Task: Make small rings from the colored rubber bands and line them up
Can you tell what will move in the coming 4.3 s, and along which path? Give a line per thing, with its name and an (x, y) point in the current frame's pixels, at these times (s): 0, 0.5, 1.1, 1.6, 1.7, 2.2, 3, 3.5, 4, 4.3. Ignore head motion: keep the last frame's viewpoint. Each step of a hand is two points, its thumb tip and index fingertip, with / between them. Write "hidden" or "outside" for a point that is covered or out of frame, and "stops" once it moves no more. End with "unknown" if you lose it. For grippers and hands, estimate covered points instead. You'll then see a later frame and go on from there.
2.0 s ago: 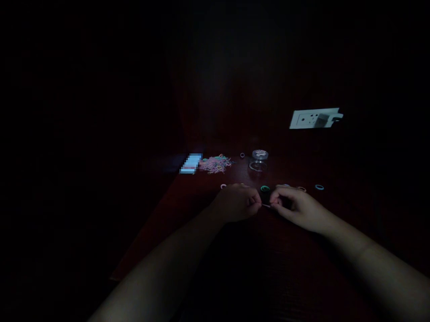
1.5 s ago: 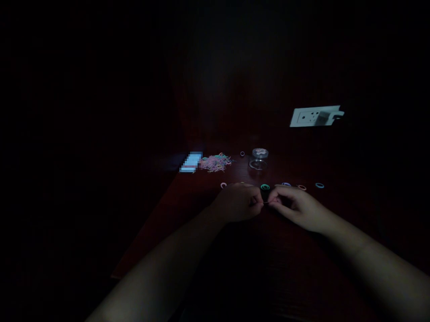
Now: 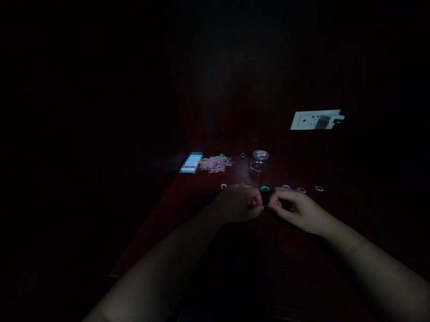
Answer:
left hand: (262, 209)/(260, 207) (263, 211)/(258, 207) (262, 209)/(260, 209) (258, 206)/(256, 208) (258, 207)/(256, 208) (257, 207)/(256, 208) (256, 208)/(257, 209) (257, 208)/(258, 209) (240, 187)/(239, 188) (215, 174)/(215, 174)
right hand: (270, 207)/(273, 211) (271, 207)/(274, 210) (268, 207)/(270, 212) (272, 203)/(274, 207) (272, 202)/(274, 207) (273, 202)/(276, 207) (279, 201)/(278, 204) (278, 205)/(275, 208) stops

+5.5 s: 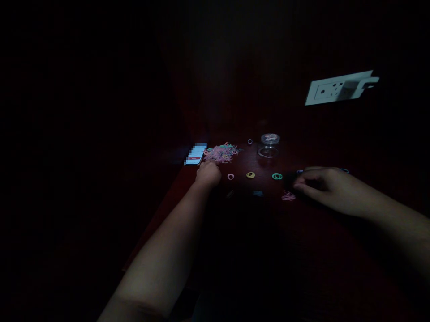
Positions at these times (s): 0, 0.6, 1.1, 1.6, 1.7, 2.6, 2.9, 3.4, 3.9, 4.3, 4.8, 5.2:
yellow-green rubber band: hidden hidden hidden hidden (212, 154) (282, 183) stops
left hand: (218, 168)/(219, 164) (216, 165)/(218, 162) (226, 161)/(225, 159) (213, 160)/(218, 157) (213, 158)/(217, 155) (276, 183)/(277, 182) (273, 185)/(278, 181) (271, 185)/(278, 179) (273, 183)/(277, 178) (273, 182)/(276, 177) (274, 183)/(276, 180) (275, 184)/(272, 183)
right hand: (295, 186)/(297, 191) (293, 186)/(295, 190) (292, 185)/(296, 192) (291, 185)/(296, 192) (292, 185)/(295, 192) (288, 185)/(285, 186) (288, 185)/(287, 187) (288, 186)/(288, 188) (289, 185)/(288, 188) stops

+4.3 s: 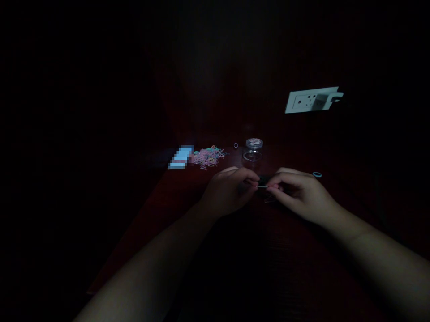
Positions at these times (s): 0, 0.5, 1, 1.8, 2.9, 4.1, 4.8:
yellow-green rubber band: (262, 187) (263, 188) (263, 189) (262, 189) (250, 186) (242, 182) (217, 194)
left hand: (255, 186)/(257, 182) (256, 188)/(257, 184) (256, 188)/(253, 187) (256, 190)/(253, 189) (245, 185)/(248, 183) (236, 183)/(238, 180) (210, 199)/(213, 194)

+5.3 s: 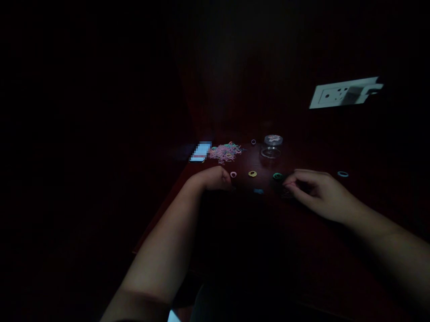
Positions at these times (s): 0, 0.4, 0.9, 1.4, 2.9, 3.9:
left hand: (230, 191)/(229, 190) (236, 197)/(229, 193) (235, 193)/(228, 192) (231, 191)/(227, 192) (217, 170)/(220, 164) (221, 169)/(224, 165)
right hand: (287, 188)/(287, 191) (287, 188)/(287, 191) (287, 187)/(287, 191) (287, 188)/(287, 191) (287, 187)/(288, 191) (303, 168)/(301, 172)

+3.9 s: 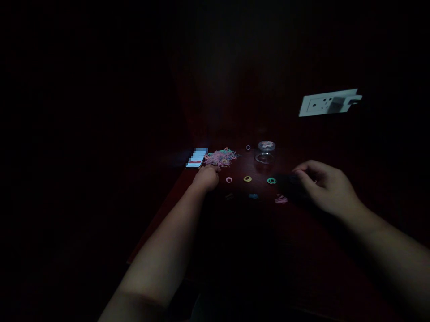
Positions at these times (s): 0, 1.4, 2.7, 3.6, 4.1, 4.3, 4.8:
pale purple rubber band: hidden hidden (230, 163) (274, 192) stops
left hand: (217, 174)/(220, 170) (213, 165)/(217, 164) (229, 165)/(230, 161) (270, 194)/(267, 186) (268, 192)/(268, 186) stops
right hand: (295, 172)/(294, 176) (291, 177)/(291, 180) (288, 180)/(286, 183) (280, 192)/(278, 195) (279, 191)/(279, 193) stops

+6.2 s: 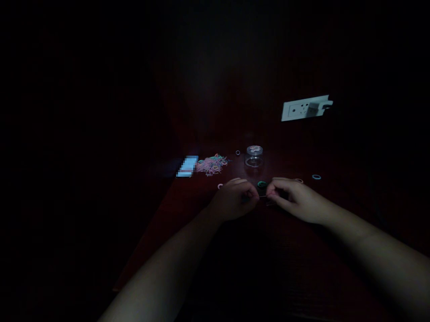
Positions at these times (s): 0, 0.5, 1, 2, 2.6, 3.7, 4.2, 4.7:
pale purple rubber band: (263, 197) (263, 197) (262, 197) (262, 198) (271, 196) (269, 203) stops
left hand: (256, 199)/(256, 199) (257, 199)/(256, 199) (257, 199)/(256, 199) (255, 199)/(254, 200) (254, 199)/(253, 199) (253, 199)/(253, 199) (206, 176)/(207, 175) (207, 180)/(210, 176)

